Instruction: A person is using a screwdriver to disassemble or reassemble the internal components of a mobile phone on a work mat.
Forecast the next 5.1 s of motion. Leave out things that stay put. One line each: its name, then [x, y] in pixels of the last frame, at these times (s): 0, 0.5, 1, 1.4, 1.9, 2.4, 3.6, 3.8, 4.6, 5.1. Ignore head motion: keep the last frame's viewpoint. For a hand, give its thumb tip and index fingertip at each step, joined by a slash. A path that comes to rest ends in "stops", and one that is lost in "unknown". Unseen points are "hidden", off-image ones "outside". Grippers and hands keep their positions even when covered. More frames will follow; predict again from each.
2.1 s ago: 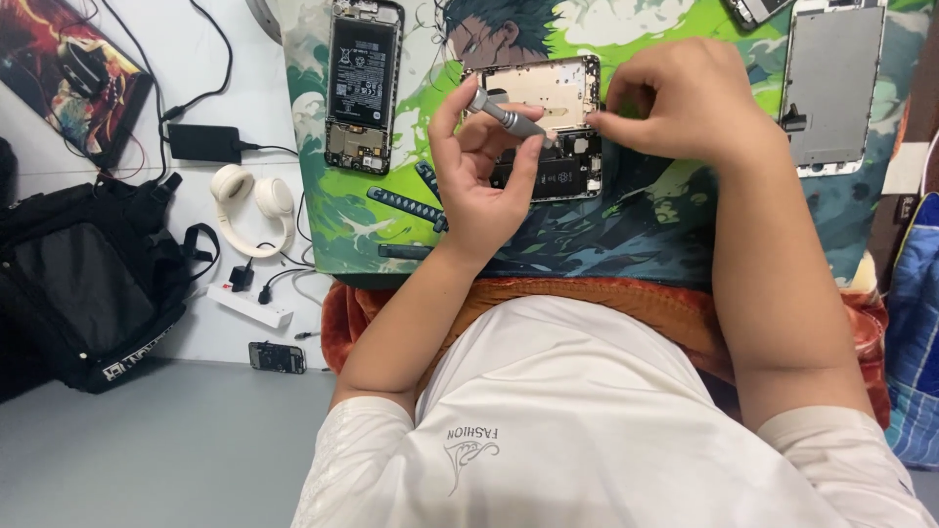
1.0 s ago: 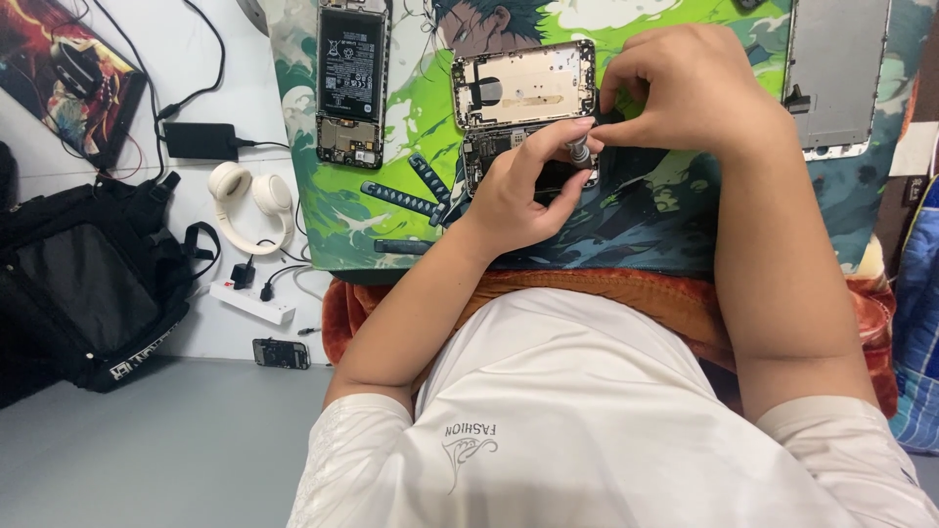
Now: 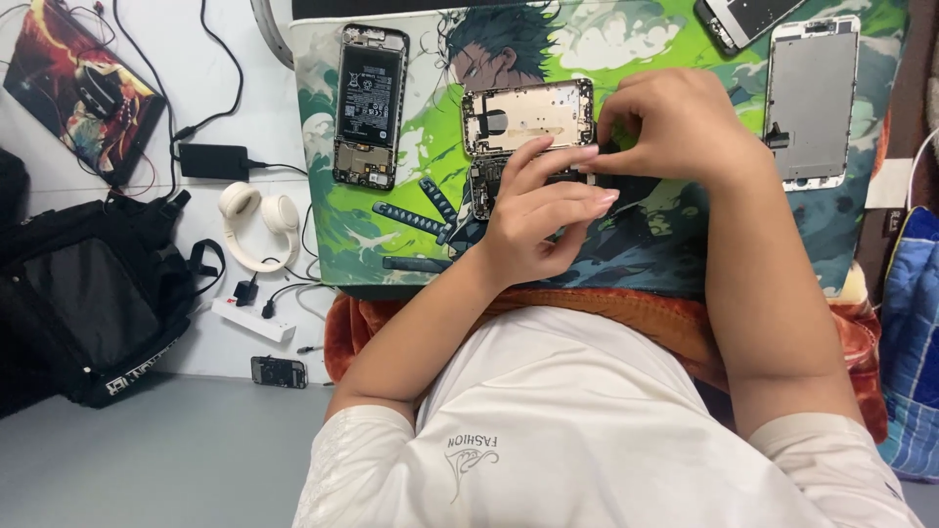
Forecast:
gray precision screwdriver: [557, 161] [528, 136] [499, 110] [484, 83] [528, 95] [515, 96] [544, 109] [536, 117] [583, 157] [587, 157]
left hand: [584, 201]/[608, 209] [605, 216]/[616, 195] [522, 133]/[469, 71] [507, 101]/[458, 53] [545, 120]/[521, 68] [541, 115]/[497, 67] [561, 130]/[541, 87] [554, 137]/[525, 89] [593, 179]/[588, 134] [596, 180]/[594, 136]
right hand: [589, 158]/[611, 144] [601, 153]/[609, 147] [583, 171]/[611, 146] [579, 149]/[609, 140] [585, 136]/[608, 135] [559, 130]/[564, 130] [567, 131]/[568, 128] [598, 105]/[614, 114] [602, 149]/[621, 144] [600, 151]/[618, 144]

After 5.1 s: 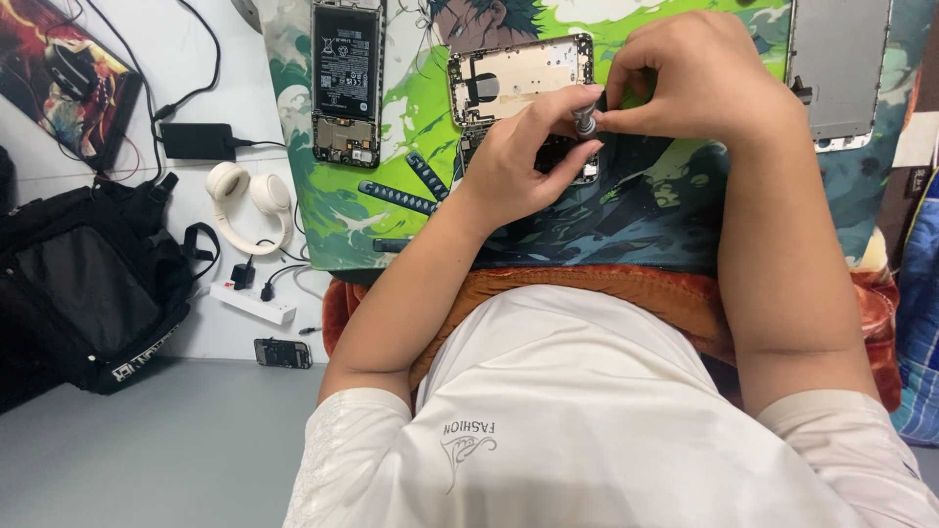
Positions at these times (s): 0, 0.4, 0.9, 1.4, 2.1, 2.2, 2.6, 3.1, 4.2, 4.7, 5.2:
gray precision screwdriver: [585, 122] hidden hidden hidden hidden hidden [518, 63] [496, 48] [477, 45] [510, 56] [506, 58]
left hand: [596, 147]/[593, 97] [610, 160]/[620, 131] [622, 157]/[613, 160] [595, 136]/[610, 141] [609, 146]/[608, 155] [604, 147]/[615, 156] [535, 82]/[499, 29] [513, 70]/[474, 17] [492, 62]/[450, 12] [525, 75]/[494, 19] [528, 75]/[481, 22]
right hand: [601, 114]/[620, 105] [604, 110]/[625, 101] [605, 115]/[622, 107] [600, 117]/[618, 105] [598, 114]/[621, 103] [597, 113]/[620, 103] [594, 123]/[620, 105] [588, 93]/[614, 89] [587, 93]/[612, 89] [589, 90]/[612, 89] [544, 98]/[554, 90]

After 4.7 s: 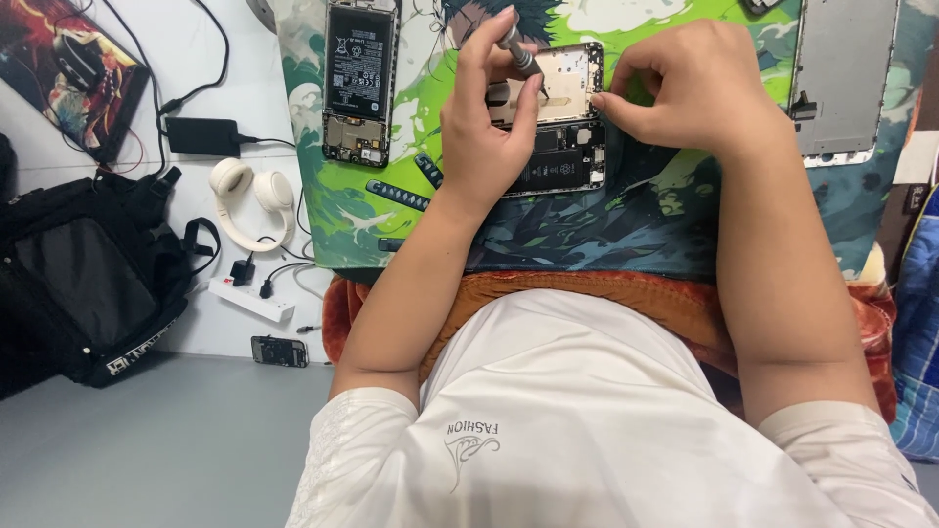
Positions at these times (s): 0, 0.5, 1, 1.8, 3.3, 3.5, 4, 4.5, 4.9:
gray precision screwdriver: [524, 62] [520, 63] [533, 66] [532, 66] [572, 105] [576, 107] [520, 78] [503, 91] [502, 92]
left hand: [537, 81]/[510, 25] [540, 81]/[498, 27] [547, 93]/[520, 41] [548, 90]/[518, 39] [582, 134]/[575, 76] [585, 135]/[580, 76] [531, 100]/[514, 44] [517, 108]/[490, 59] [516, 109]/[489, 60]
right hand: [598, 98]/[620, 98] [554, 104]/[563, 97] [564, 99]/[567, 103] [564, 101]/[569, 104] [604, 125]/[631, 109] [605, 123]/[631, 108] [597, 130]/[629, 109] stops

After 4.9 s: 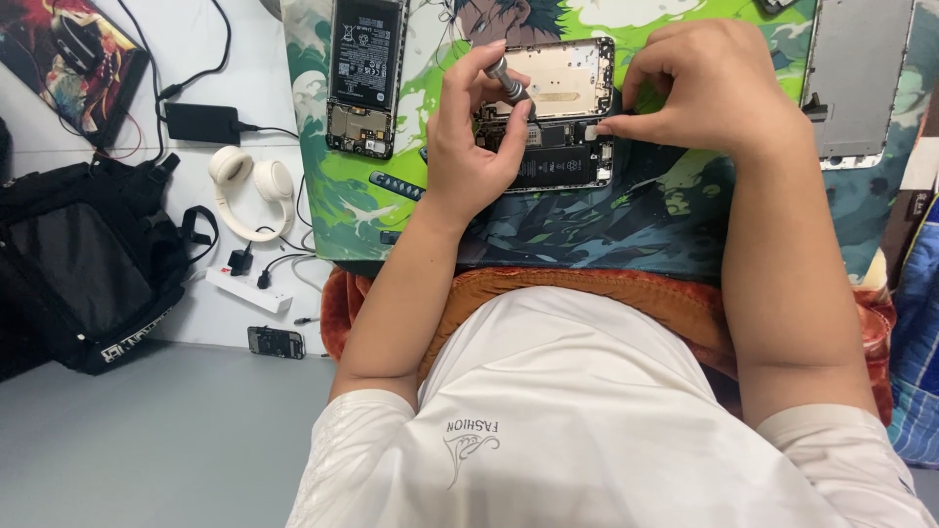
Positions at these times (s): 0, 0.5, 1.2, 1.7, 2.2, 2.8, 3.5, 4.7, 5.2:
gray precision screwdriver: [512, 85] [513, 85] [533, 103] [534, 103] [508, 90] [517, 90] [522, 89] hidden [542, 108]
left hand: [525, 103]/[501, 52] [525, 103]/[501, 52] [544, 123]/[517, 80] [545, 122]/[518, 78] [525, 108]/[492, 65] [532, 108]/[515, 62] [535, 106]/[519, 61] [566, 114]/[553, 122] [539, 108]/[555, 97]
right hand: [600, 127]/[638, 107] [601, 122]/[639, 106] [564, 136]/[570, 132] [561, 138]/[569, 133] [599, 97]/[598, 85] [604, 120]/[633, 105] stops

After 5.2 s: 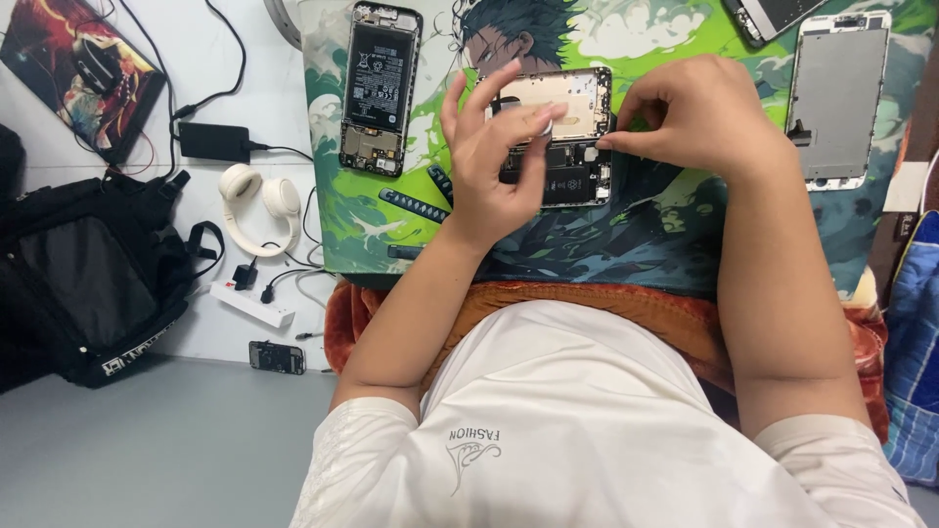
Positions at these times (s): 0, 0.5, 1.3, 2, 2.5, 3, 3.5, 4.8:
gray precision screwdriver: [544, 131] [506, 95] [492, 86] [502, 87] [504, 95] stops
left hand: [542, 131]/[557, 121] [522, 111]/[485, 64] [505, 104]/[463, 57] [519, 105]/[475, 61] [529, 109]/[467, 75] stops
right hand: [602, 143]/[628, 134] [602, 145]/[627, 134] [599, 138]/[626, 133] [595, 118]/[617, 118] [557, 120]/[568, 110] [564, 114]/[570, 117] stops

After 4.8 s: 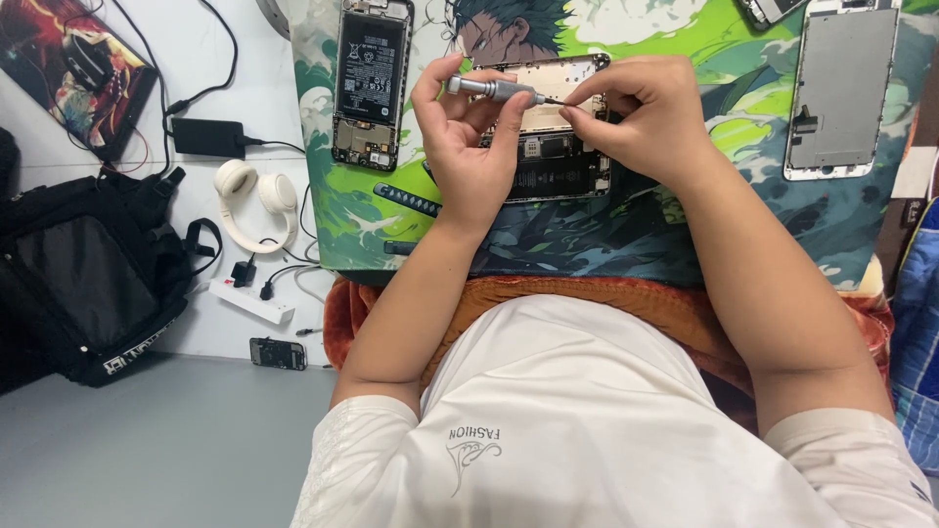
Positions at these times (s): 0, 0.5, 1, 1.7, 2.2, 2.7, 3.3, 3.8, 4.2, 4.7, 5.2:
gray precision screwdriver: [499, 91] [502, 90] [492, 85] [574, 140] [592, 141] [598, 146] [560, 121] [542, 111] [538, 111] [531, 107] [525, 106]
left hand: [523, 104]/[464, 66] [523, 102]/[468, 58] [507, 95]/[445, 47] [592, 161]/[577, 113] [606, 169]/[589, 127] [611, 170]/[599, 129] [582, 146]/[543, 104] [559, 128]/[515, 90] [558, 128]/[511, 91] [547, 122]/[497, 84] [540, 118]/[487, 85]
right hand: [560, 105]/[567, 107] [560, 105]/[567, 108] [591, 89]/[598, 82] [607, 125]/[636, 112] [609, 125]/[633, 111] [610, 123]/[632, 113] [618, 128]/[613, 137] [590, 146]/[594, 148] [587, 144]/[594, 149] [584, 143]/[589, 145] [582, 148]/[578, 133]

